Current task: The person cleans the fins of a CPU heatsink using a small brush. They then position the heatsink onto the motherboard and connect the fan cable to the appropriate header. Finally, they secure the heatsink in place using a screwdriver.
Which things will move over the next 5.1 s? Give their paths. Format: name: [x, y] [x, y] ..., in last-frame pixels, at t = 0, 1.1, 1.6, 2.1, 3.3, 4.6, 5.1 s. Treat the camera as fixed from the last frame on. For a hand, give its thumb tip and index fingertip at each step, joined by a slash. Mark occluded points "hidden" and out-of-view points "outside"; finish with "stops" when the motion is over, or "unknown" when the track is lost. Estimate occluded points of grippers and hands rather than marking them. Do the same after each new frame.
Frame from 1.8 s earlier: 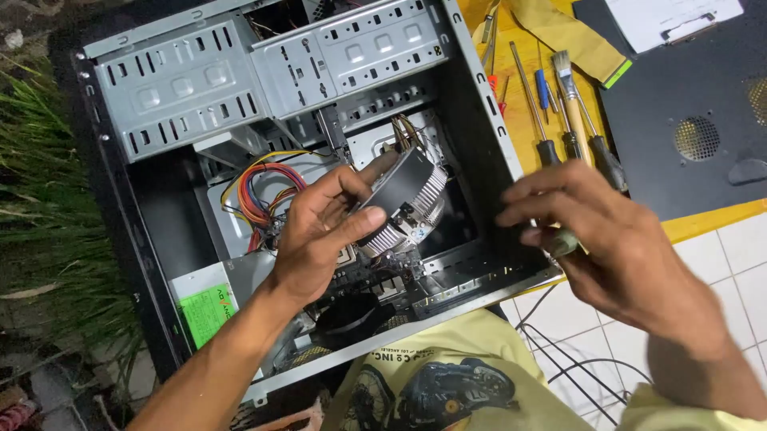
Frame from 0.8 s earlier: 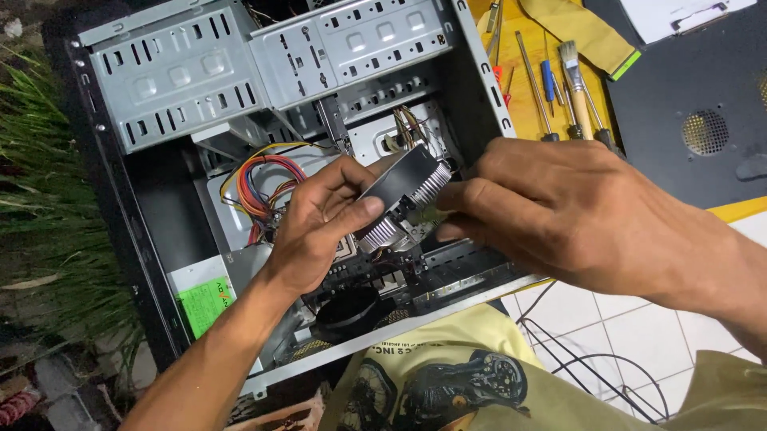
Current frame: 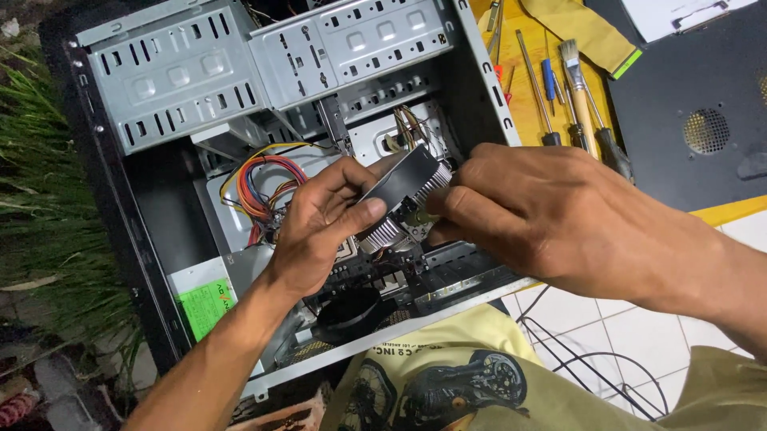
round CPU heatsink with black fan: [401, 199] [400, 195] [397, 192] [396, 172] [378, 171] [366, 196] [340, 202]
small green screwdriver: [419, 221] hidden hidden hidden hidden [395, 139] [392, 160]
left hand: [383, 207]/[372, 204] [385, 203]/[376, 200] [382, 201]/[374, 198] [373, 199]/[371, 198] [359, 188]/[353, 195] [323, 156]/[333, 161] [306, 208]/[315, 149]
right hand: [443, 222]/[453, 208] [440, 210]/[438, 230] [407, 232]/[430, 236] [405, 214]/[412, 224] [417, 218]/[420, 240] [378, 138]/[369, 138] [378, 172]/[367, 161]

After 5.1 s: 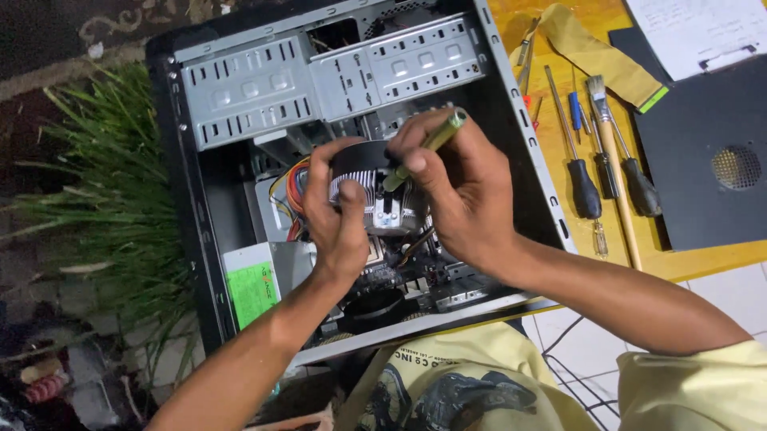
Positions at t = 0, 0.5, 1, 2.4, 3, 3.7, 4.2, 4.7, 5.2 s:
round CPU heatsink with black fan: [378, 187] [384, 199] [393, 205] [390, 220] [394, 221] [384, 211] [365, 184] [371, 187] [386, 190]
small green screwdriver: [424, 150] [404, 162] [406, 182] hidden hidden [411, 215] [457, 126] [445, 179] [455, 181]
left hand: [350, 188]/[358, 148] [345, 161]/[362, 165] [358, 167]/[378, 172] [368, 171]/[385, 193] [369, 184]/[388, 189] [360, 176]/[374, 176] [313, 147]/[332, 166] [309, 166]/[334, 150] [346, 190]/[366, 148]
right hand: [412, 157]/[403, 152] [385, 177]/[377, 115] [481, 150]/[445, 155] [404, 225]/[456, 238] [423, 220]/[460, 238] [430, 209]/[446, 202] [503, 114]/[467, 108] [429, 196]/[428, 147] [425, 215]/[417, 153]

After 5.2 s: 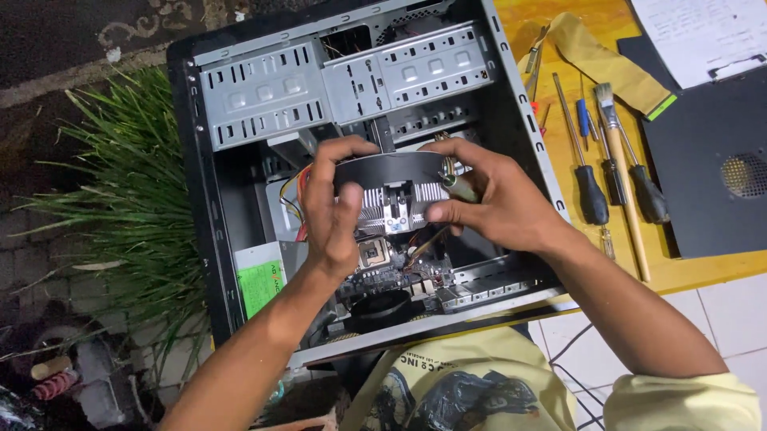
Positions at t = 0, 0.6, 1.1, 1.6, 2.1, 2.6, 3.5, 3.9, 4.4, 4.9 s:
round CPU heatsink with black fan: [389, 193] [385, 177] [382, 178] [372, 180] [373, 181] [377, 178] [383, 170] [402, 192] [420, 218] [431, 216]
small green screwdriver: [457, 186] [464, 178] [416, 188] hidden hidden hidden hidden [599, 155] [592, 206] [561, 234]
left hand: [351, 191]/[371, 152] [410, 219]/[364, 147] [408, 209]/[367, 149] [406, 211]/[368, 155] [407, 214]/[367, 156] [401, 204]/[375, 156] [416, 202]/[364, 146] [420, 227]/[388, 160] [427, 252]/[409, 184] [440, 252]/[421, 188]
right hand: [427, 218]/[420, 158] [438, 207]/[457, 130] [454, 177]/[445, 182] [414, 189]/[435, 209] [412, 197]/[431, 216] [407, 212]/[448, 221] [485, 148]/[461, 149] [611, 160]/[608, 152] [592, 215]/[594, 205] [547, 236]/[559, 224]

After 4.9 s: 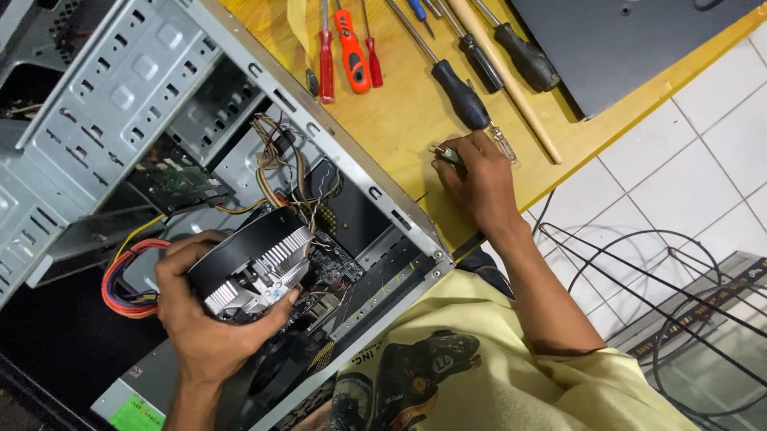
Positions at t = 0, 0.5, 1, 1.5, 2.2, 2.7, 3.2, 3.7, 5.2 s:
round CPU heatsink with black fan: [252, 266] [242, 280] [212, 283] [190, 291] [182, 303] [173, 308] [162, 316] [167, 297] [143, 289]
small green screwdriver: [449, 154] [475, 151] [251, 321] [209, 328] [227, 327] [225, 345] [208, 353] [212, 323] [229, 324]
left hand: [292, 290]/[212, 250] [286, 298]/[195, 261] [261, 304]/[154, 272] [250, 299]/[134, 291] [253, 300]/[131, 305] [230, 310]/[121, 311] [220, 310]/[121, 315] [236, 294]/[126, 293] [208, 289]/[93, 292]
right hand: [437, 164]/[442, 145] [451, 138]/[453, 142] [245, 336]/[218, 325] [194, 324]/[175, 314] [196, 304]/[176, 302] [194, 299]/[184, 310] [172, 312]/[175, 313] [184, 281]/[175, 293] [234, 274]/[129, 293]

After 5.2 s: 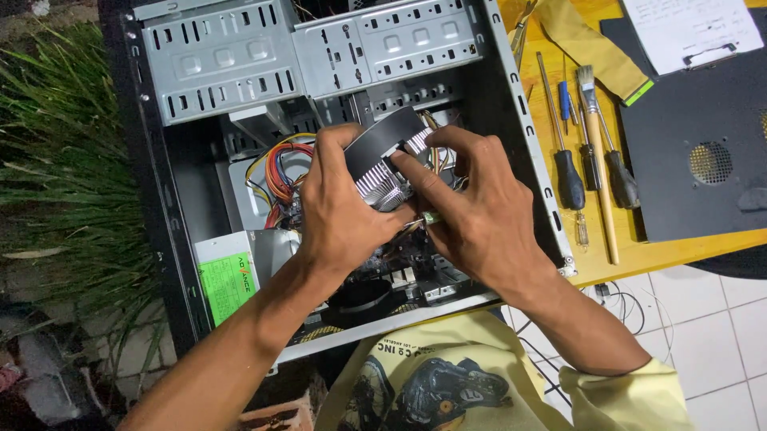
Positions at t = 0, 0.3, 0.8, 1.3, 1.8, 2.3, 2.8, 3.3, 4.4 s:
small green screwdriver: [429, 218] [430, 218] [429, 218] [429, 218] [482, 198] [515, 163] [439, 134] [422, 138] [422, 136]
left hand: [421, 186]/[360, 138] [418, 188]/[356, 135] [416, 182]/[356, 136] [419, 183]/[355, 135] [423, 193]/[357, 132] [427, 203]/[359, 133] [424, 201]/[362, 133] stops
right hand: [442, 187]/[405, 150] [432, 181]/[406, 156] [437, 181]/[408, 157] [429, 180]/[408, 157] [515, 208]/[474, 179] [471, 196]/[470, 167] [410, 156]/[437, 137] [395, 163]/[417, 147] [395, 160]/[420, 148]

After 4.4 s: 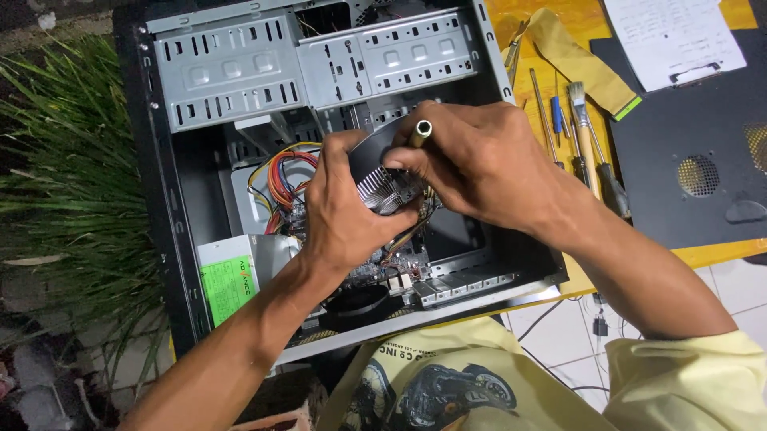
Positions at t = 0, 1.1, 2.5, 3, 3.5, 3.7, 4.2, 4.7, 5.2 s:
round CPU heatsink with black fan: [381, 169] [379, 171] [394, 183] [394, 172] [393, 182] [384, 168] [383, 176] [390, 181] [398, 191]
small green screwdriver: [418, 139] [421, 142] hidden [425, 168] [420, 175] [418, 177] hidden hidden hidden
left hand: [416, 204]/[361, 139] [419, 195]/[361, 140] [426, 206]/[383, 147] [421, 204]/[372, 143] [427, 204]/[383, 156] [424, 198]/[359, 143] [412, 206]/[375, 145] [416, 205]/[381, 154] [426, 206]/[392, 160]
right hand: [393, 160]/[417, 150] [406, 154]/[396, 126] [396, 155]/[425, 129] [466, 136]/[462, 156] [440, 153]/[454, 184] [419, 183]/[467, 178] [444, 165]/[435, 186] [441, 160]/[459, 194] [439, 162]/[456, 178]

